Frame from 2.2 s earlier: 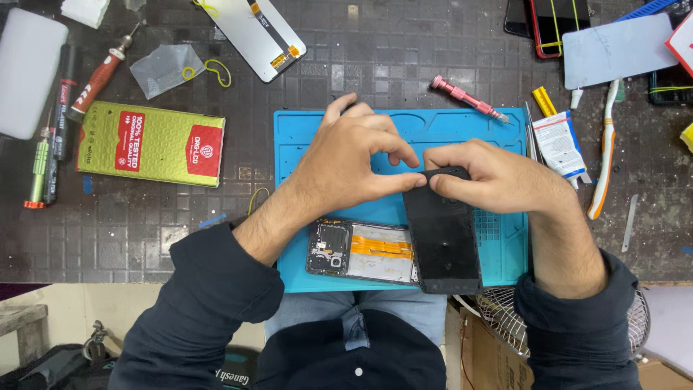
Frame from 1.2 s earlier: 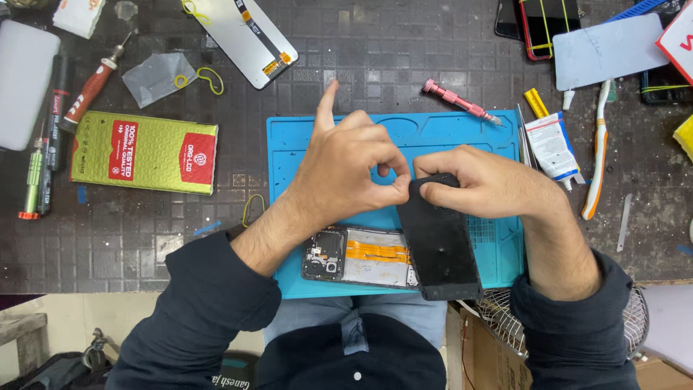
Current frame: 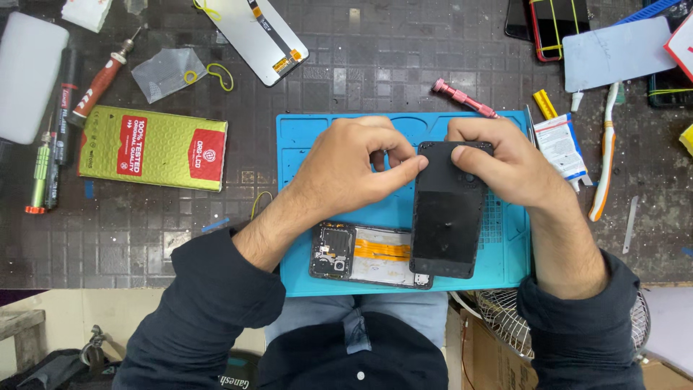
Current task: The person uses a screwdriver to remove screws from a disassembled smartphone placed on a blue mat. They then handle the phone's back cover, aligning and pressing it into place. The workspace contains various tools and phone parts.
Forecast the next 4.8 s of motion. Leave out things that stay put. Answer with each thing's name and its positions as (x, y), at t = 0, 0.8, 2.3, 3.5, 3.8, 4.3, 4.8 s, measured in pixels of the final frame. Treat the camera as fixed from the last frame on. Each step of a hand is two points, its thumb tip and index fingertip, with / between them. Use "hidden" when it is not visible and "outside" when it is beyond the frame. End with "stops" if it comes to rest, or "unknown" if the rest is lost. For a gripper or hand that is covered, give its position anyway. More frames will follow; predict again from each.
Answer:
black phone back cover: (449, 209) (446, 222) (430, 221) (427, 225) (431, 221) (432, 213) (427, 212)
left hand: (422, 164)/(407, 163) (414, 172)/(400, 171) (415, 167)/(391, 173) (408, 181)/(377, 189) (410, 175)/(382, 187) stops
right hand: (455, 157)/(467, 166) (447, 175)/(460, 180) (441, 172)/(451, 179) (437, 174)/(451, 180) (439, 172)/(453, 177) (484, 135)/(461, 157) (475, 150)/(467, 137)

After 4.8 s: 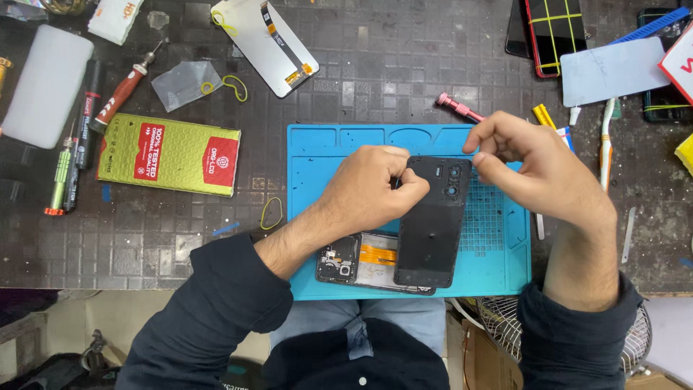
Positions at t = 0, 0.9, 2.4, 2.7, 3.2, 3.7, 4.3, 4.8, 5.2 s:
black phone back cover: (433, 222) (411, 229) (410, 232) (408, 230) (409, 229) (405, 230) (406, 236) (402, 241) (402, 243)
left hand: (416, 184)/(393, 194) (414, 186)/(393, 193) (416, 189)/(395, 195) (414, 187)/(393, 195) (413, 186)/(393, 192) (415, 189)/(394, 197) (424, 195)/(406, 192) (424, 207)/(412, 196) (422, 209)/(413, 196)
right hand: (478, 164)/(471, 152) (443, 181)/(442, 167) (442, 185)/(442, 175) (440, 184)/(443, 174) (445, 177)/(442, 169) (443, 182)/(442, 174) (443, 186)/(438, 176) (437, 191)/(436, 185) (434, 196)/(433, 184)

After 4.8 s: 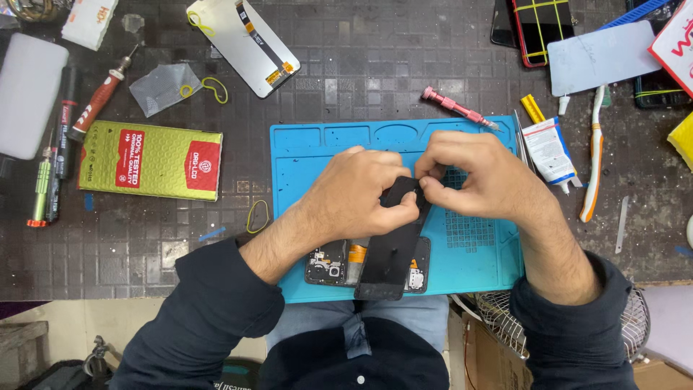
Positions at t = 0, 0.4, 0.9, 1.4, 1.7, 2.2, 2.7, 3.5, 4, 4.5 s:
black phone back cover: (392, 237) (393, 239) (391, 241) (405, 238) (408, 236) (408, 234) (409, 235) (408, 231) (384, 187) (390, 184)
left hand: (413, 202)/(401, 190) (412, 204)/(402, 190) (412, 207)/(403, 194) (419, 202)/(414, 185) (421, 202)/(409, 188) (419, 198)/(411, 185) (418, 201)/(408, 187) (417, 195)/(394, 189) (362, 128)/(349, 153) (373, 135)/(366, 151)
right hand: (427, 184)/(426, 177) (424, 189)/(423, 177) (430, 188)/(423, 180) (437, 184)/(430, 175) (449, 172)/(438, 172) (436, 175)/(434, 170) (442, 172)/(432, 168) (442, 169)/(437, 162) (416, 204)/(412, 182) (403, 203)/(385, 184)

